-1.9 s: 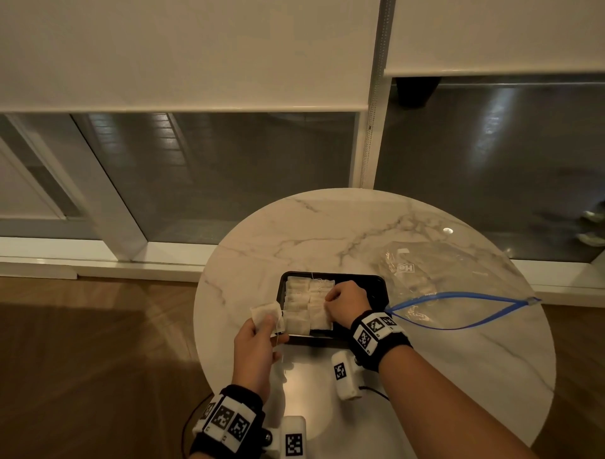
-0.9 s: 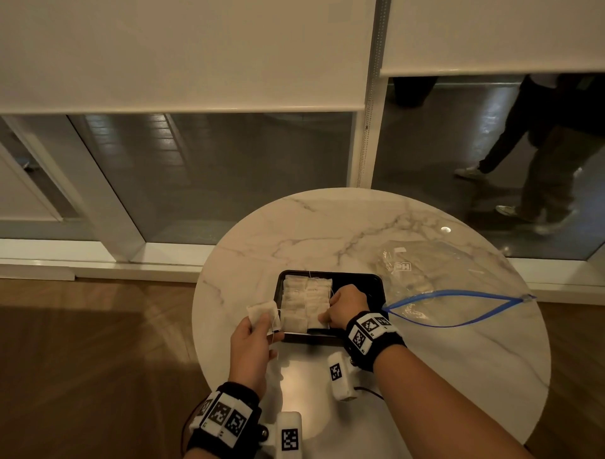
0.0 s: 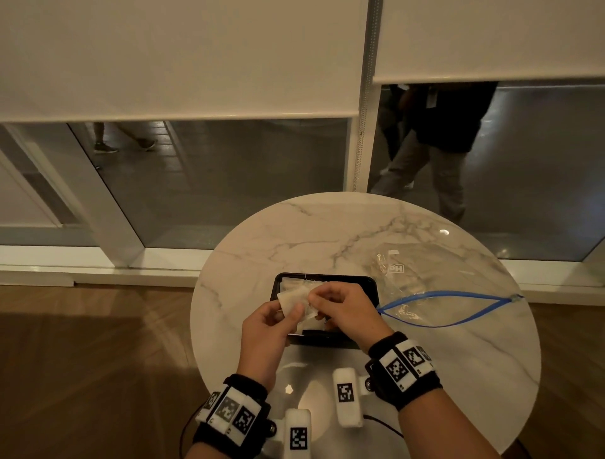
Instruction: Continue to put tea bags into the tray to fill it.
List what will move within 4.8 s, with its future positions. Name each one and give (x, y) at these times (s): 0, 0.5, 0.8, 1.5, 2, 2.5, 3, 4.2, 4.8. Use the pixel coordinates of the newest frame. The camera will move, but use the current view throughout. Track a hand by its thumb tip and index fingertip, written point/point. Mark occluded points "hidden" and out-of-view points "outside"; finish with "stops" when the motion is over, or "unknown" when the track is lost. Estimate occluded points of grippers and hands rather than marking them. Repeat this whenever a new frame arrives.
white tea bag: (297, 299) (331, 279) (324, 303) (316, 322) stops
left hand: (300, 304)/(298, 299) (306, 326)/(291, 312) (317, 329)/(312, 327) (315, 328)/(306, 335) (312, 330)/(305, 328) (313, 328)/(308, 323) (313, 327)/(307, 331) (313, 322)/(308, 325) (309, 316)/(307, 317)
right hand: (310, 295)/(307, 296) (338, 278)/(338, 283) (332, 295)/(332, 297) (318, 314)/(316, 316) (312, 322)/(314, 313) (314, 317)/(324, 305) (316, 320)/(321, 305) (322, 323)/(324, 307) (327, 314)/(324, 305)

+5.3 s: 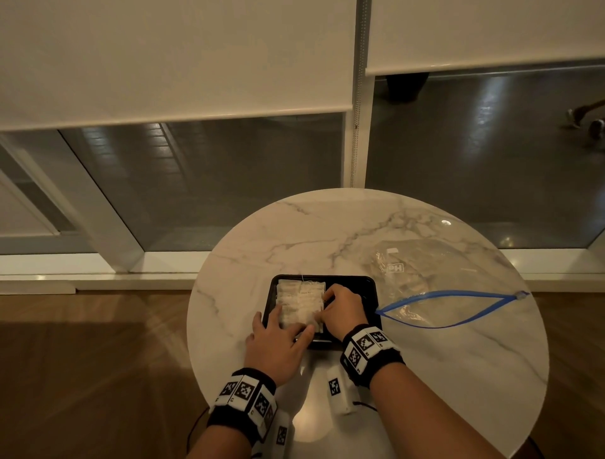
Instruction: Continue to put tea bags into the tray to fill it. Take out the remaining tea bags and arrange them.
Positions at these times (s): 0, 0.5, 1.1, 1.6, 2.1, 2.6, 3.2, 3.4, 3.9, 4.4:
clear zip bag with blue seal: (441, 282) (441, 282) (437, 279) (434, 277) (424, 276) (416, 275) (414, 272) (413, 269) (437, 270) (436, 252)
left hand: (305, 322)/(302, 320) (322, 312)/(316, 304) (405, 305)/(401, 295) (383, 308)/(404, 282) (401, 324)/(415, 282) (404, 321)/(414, 280) (401, 318)/(415, 280) (399, 313)/(405, 276) (399, 291)/(406, 255) (402, 279)/(408, 241)
right hand: (316, 314)/(322, 303) (367, 287)/(368, 281) (438, 321)/(430, 326) (426, 288)/(425, 288) (411, 278)/(411, 281) (398, 298)/(409, 300) (402, 289)/(404, 296) (404, 291)/(404, 294) (420, 279)/(410, 265) (419, 254)/(407, 251)

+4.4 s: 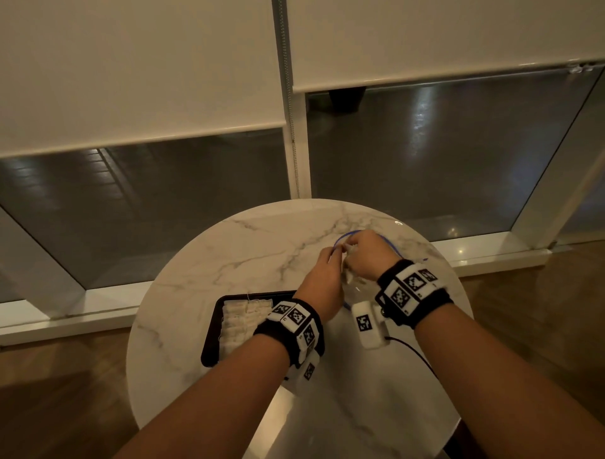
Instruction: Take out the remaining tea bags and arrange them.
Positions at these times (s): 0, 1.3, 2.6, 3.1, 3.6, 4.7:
clear zip bag with blue seal: (369, 254) (371, 253) (356, 260) stops
white tea bag: hidden (354, 254) (280, 370) (279, 387) (252, 373) (276, 323)
white tea bag: hidden hidden (313, 338) (312, 373) (304, 381) hidden
left hand: (341, 284)/(343, 246) (353, 297)/(341, 234) (278, 359)/(285, 348) (276, 373)/(285, 372) (242, 357)/(246, 346) (206, 343)/(192, 335)
right hand: (352, 258)/(342, 256) (365, 254)/(360, 243) (308, 346)/(298, 336) (304, 390)/(295, 366) (311, 385)/(305, 366) (280, 314)/(273, 306)

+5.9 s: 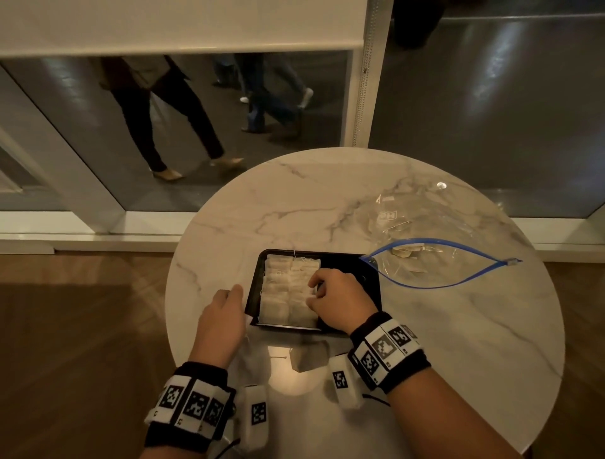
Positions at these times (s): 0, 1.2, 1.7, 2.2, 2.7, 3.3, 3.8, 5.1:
white tea bag: (313, 294) (331, 273) (330, 269) stops
left hand: (233, 298)/(236, 293) (318, 301)/(316, 290) (331, 311)/(326, 308) (333, 311)/(324, 309) (332, 310)/(325, 309) (332, 311)/(325, 306) (330, 310)/(325, 300) (324, 347)/(323, 355)
right hand: (307, 299)/(308, 285) (341, 268)/(340, 271) (340, 255)/(333, 254) (330, 250)/(327, 252) (327, 258)/(332, 252) (323, 239)/(325, 241) (374, 285)/(375, 292) (369, 362)/(375, 364)

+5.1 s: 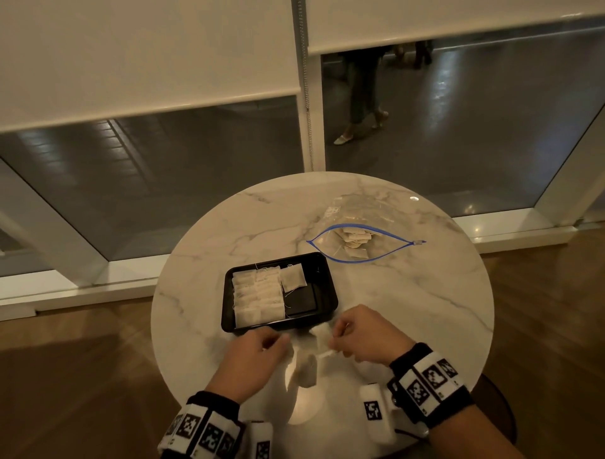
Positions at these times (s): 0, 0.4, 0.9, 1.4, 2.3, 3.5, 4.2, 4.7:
white tea bag: (322, 337) (308, 322) (301, 309) (296, 303) (298, 277) (292, 278) stops
left hand: (289, 335)/(290, 343) (301, 314)/(306, 309) (284, 306)/(288, 307) (284, 305)/(291, 300) (306, 299)/(299, 310) (304, 300)/(302, 293) (302, 301)/(306, 302) (301, 302)/(299, 309)
right hand: (330, 343)/(334, 343) (313, 322)/(316, 306) (305, 298)/(303, 298) (300, 302)/(294, 290) (299, 262)/(296, 268) (301, 276)/(300, 272) (301, 274)/(305, 269) (285, 270)/(306, 267)

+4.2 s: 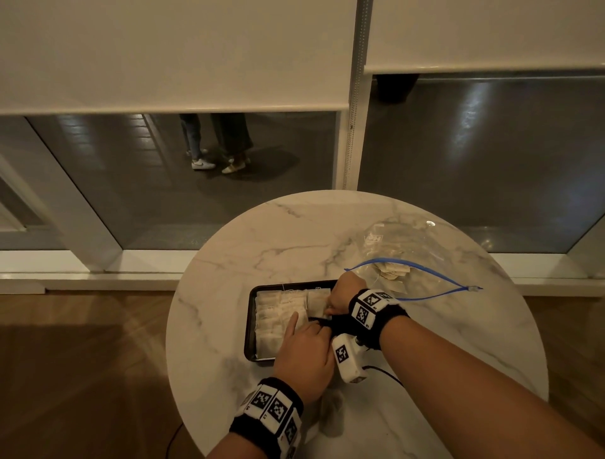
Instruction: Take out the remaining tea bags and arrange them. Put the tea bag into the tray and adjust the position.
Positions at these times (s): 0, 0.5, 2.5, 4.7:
clear zip bag with blue seal: (408, 260) (408, 260) (413, 266) (373, 266)
left hand: (336, 337)/(336, 336) (333, 337)/(328, 342) (380, 306)/(400, 271) (380, 276)/(375, 262)
right hand: (330, 302)/(333, 295) (315, 296)/(338, 297) (391, 266)/(399, 274) (366, 276)/(372, 266)

